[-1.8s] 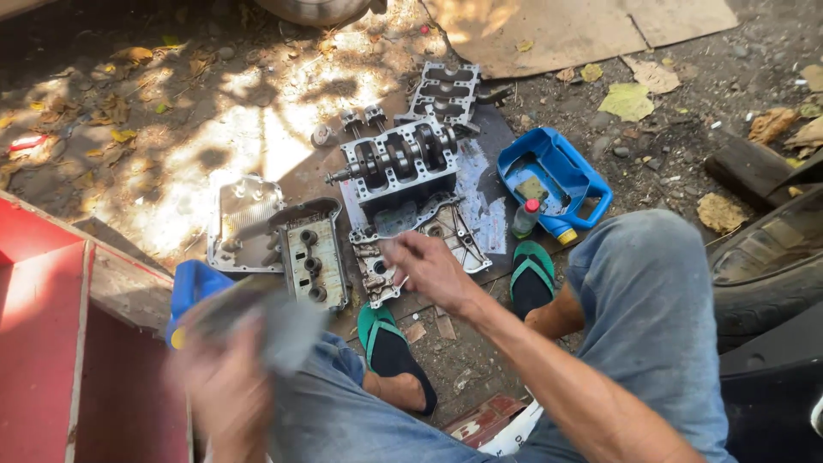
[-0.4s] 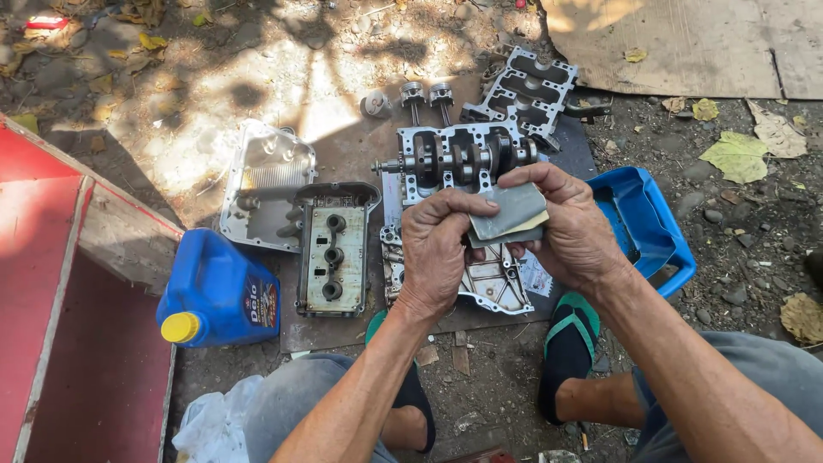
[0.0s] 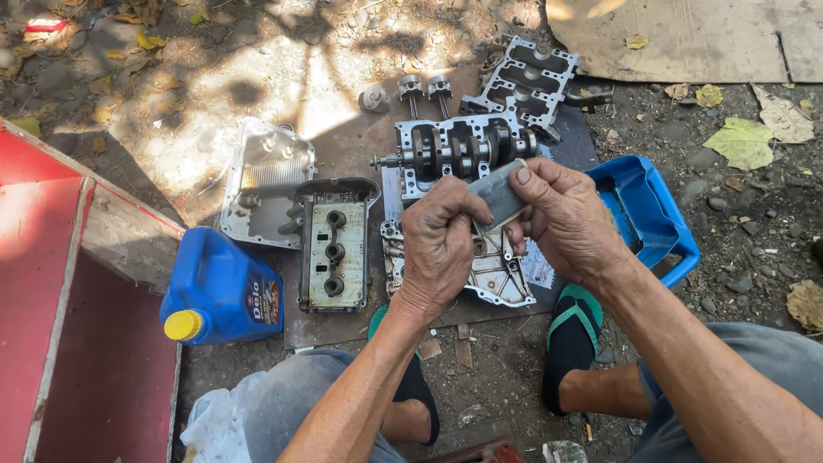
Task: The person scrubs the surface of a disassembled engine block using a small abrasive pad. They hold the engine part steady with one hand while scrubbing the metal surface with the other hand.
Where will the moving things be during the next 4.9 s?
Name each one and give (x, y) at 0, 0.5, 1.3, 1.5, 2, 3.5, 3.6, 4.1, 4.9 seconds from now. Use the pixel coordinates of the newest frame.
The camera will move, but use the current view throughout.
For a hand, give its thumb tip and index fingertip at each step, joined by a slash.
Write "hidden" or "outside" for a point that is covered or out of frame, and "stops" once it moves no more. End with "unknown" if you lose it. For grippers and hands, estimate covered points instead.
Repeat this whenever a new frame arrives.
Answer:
grey folded abrasive pad: (499, 197) (490, 186) (485, 180) (484, 184) (480, 176) (482, 191) (483, 239) (486, 354) (529, 283)
ribbed aluminium timing cover: (471, 264) (471, 264) (471, 264) (471, 264) (471, 264) (471, 264) (464, 274) (452, 298) (485, 305)
left hand: (467, 187)/(488, 223) (462, 192)/(481, 222) (455, 201)/(475, 199) (457, 206)/(478, 204) (454, 190)/(474, 190) (475, 212)/(472, 222) (466, 266)/(453, 252) (450, 279)/(440, 278) (463, 287)/(453, 297)
right hand: (523, 166)/(507, 169) (505, 192)/(518, 171) (508, 184)/(513, 177) (508, 174)/(518, 193) (495, 174)/(475, 183) (484, 187)/(487, 194) (511, 263)/(511, 282) (483, 341)/(482, 346) (528, 275)/(530, 279)

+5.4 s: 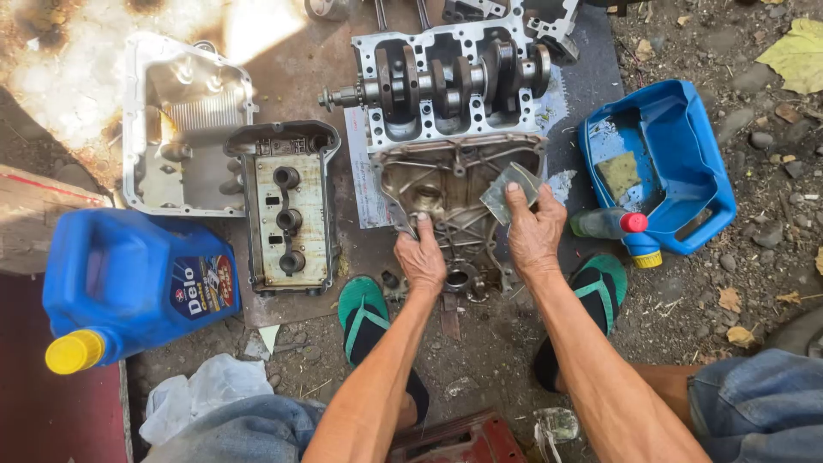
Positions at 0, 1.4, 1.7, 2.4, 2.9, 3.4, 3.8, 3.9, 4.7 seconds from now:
grey folded abrasive pad: (509, 192) (511, 226) (508, 228) (517, 203) (507, 234) (518, 204) (515, 201) (517, 197) (502, 239)
ribbed aluminium timing cover: (458, 219) (457, 242) (459, 244) (457, 239) (459, 248) stops
left hand: (421, 220)/(424, 235) (450, 230)/(420, 245) (467, 239)/(423, 242) (464, 237)/(426, 245) (464, 244)/(428, 252) stops
right hand: (508, 185)/(509, 184) (506, 219)/(512, 225) (502, 218)/(511, 226) (506, 204)/(521, 221) (496, 220)/(512, 243) (508, 204)/(519, 220) (504, 197)/(516, 212) (501, 200)/(512, 215) (492, 229)/(504, 246)

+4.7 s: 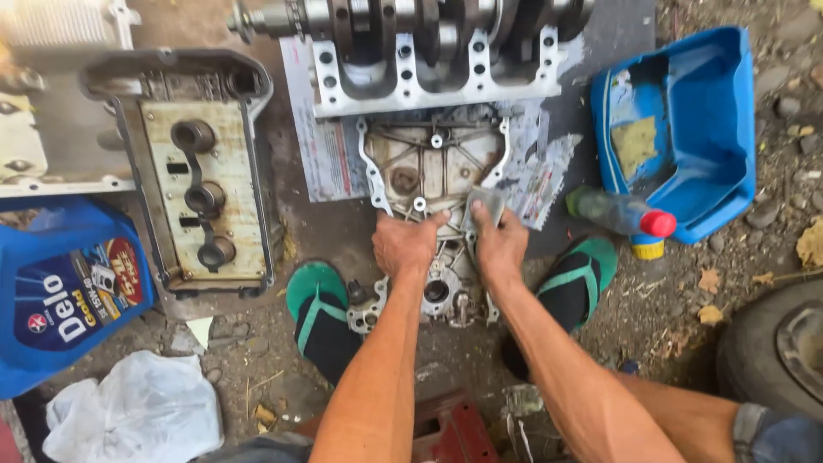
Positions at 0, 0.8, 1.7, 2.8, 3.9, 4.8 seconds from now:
grey folded abrasive pad: (485, 208) (468, 235) (517, 142) (510, 167) (523, 249) (502, 231)
ribbed aluminium timing cover: (432, 219) (435, 228) (434, 225) (430, 230) (426, 237) (431, 229)
left hand: (444, 220)/(394, 221) (444, 218)/(396, 222) (444, 222)/(395, 224) (444, 224)/(390, 226) (437, 231)/(390, 231) (398, 231)/(390, 228)
right hand: (475, 198)/(485, 214) (458, 224)/(477, 244) (499, 131)/(509, 159) (503, 148)/(512, 175) (510, 230)/(534, 237) (536, 158)/(553, 155)

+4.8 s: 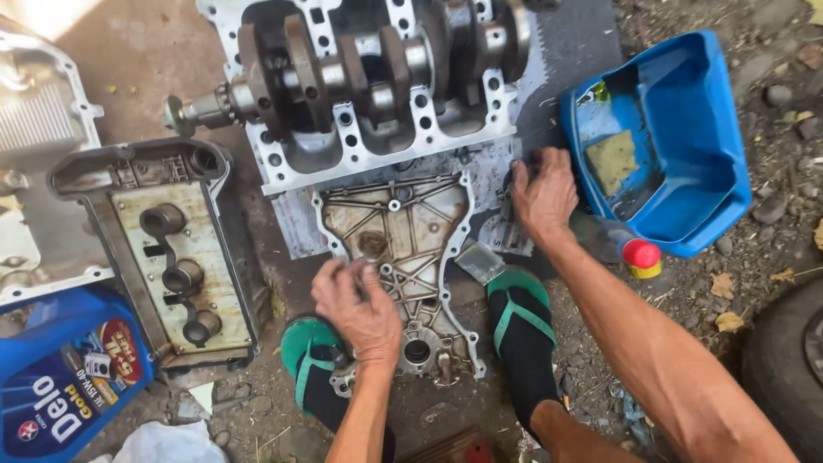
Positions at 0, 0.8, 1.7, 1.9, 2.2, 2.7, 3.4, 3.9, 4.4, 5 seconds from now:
thin dark scraper blade: hidden (497, 170) (493, 161) (497, 162) (492, 172) (491, 170) (491, 157) (483, 172) (482, 164) (479, 151)
left hand: (375, 265)/(367, 263) (459, 269)/(429, 233) (457, 267)/(429, 229) (456, 266)/(428, 229) (456, 267)/(428, 229) (454, 264)/(426, 228) (452, 264)/(424, 228) stops
right hand: (517, 169)/(534, 163) (491, 176)/(495, 162) (484, 164)/(484, 162) (491, 163)/(493, 160) (485, 174)/(487, 170) (484, 173)/(487, 170) (482, 164)/(483, 164) (476, 168)/(478, 168) (476, 168)/(480, 170) (480, 154)/(481, 150)

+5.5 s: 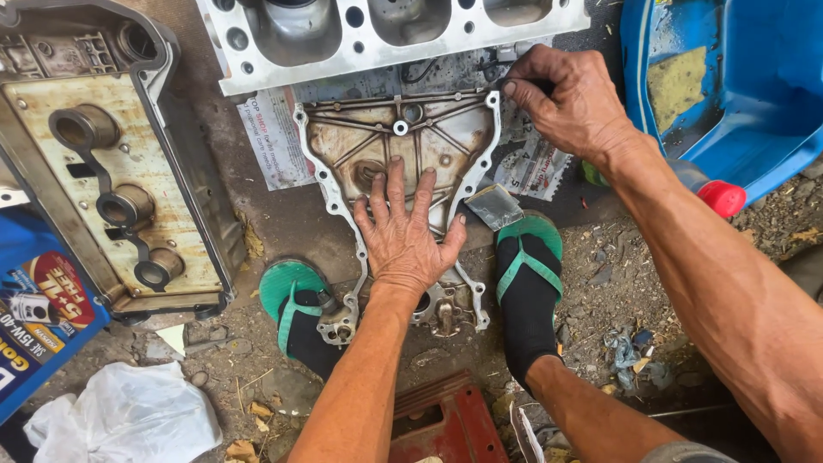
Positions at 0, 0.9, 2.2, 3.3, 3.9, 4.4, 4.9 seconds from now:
thin dark scraper blade: (516, 84) (517, 123) (517, 124) (526, 98) (522, 127) (504, 166) hidden
right hand: (512, 88)/(515, 88) (506, 119)/(511, 126) (507, 118)/(509, 124) (518, 102)/(519, 101) (517, 131)/(515, 137) (491, 176)/(495, 181) (483, 195)/(484, 203)

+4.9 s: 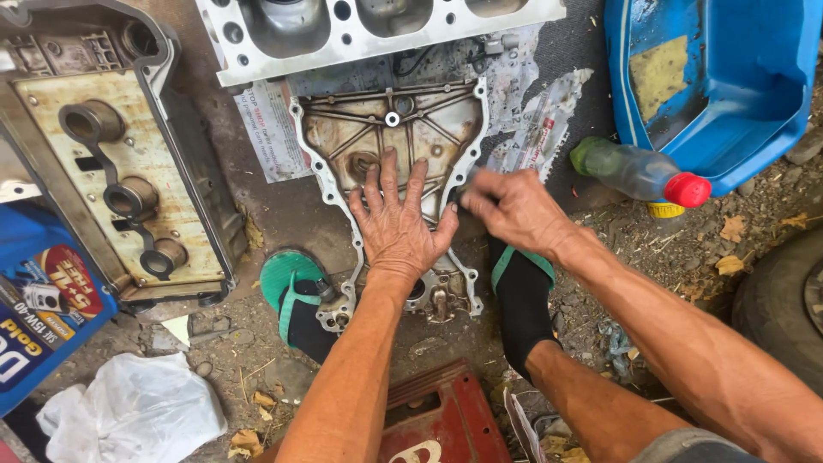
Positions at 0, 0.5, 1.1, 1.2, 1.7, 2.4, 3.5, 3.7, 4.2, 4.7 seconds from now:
grey folded abrasive pad: (477, 193) (477, 193) (480, 153) (464, 171) (473, 122) (453, 177) (486, 108) (492, 145) (482, 127) (468, 107)
left hand: (449, 205)/(420, 161) (447, 197)/(420, 156) (443, 200)/(417, 157) (443, 200)/(417, 156) (442, 197)/(415, 155) (418, 200)/(417, 163) (421, 207)/(411, 165) (421, 200)/(413, 164) stops
right hand: (470, 186)/(472, 194) (492, 164)/(506, 147) (477, 152)/(499, 137) (456, 169)/(479, 164) (466, 133)/(493, 152) (453, 175)/(478, 191) (483, 123)/(513, 148) (475, 142)/(501, 165) (466, 118)/(487, 129) (454, 108)/(483, 120)

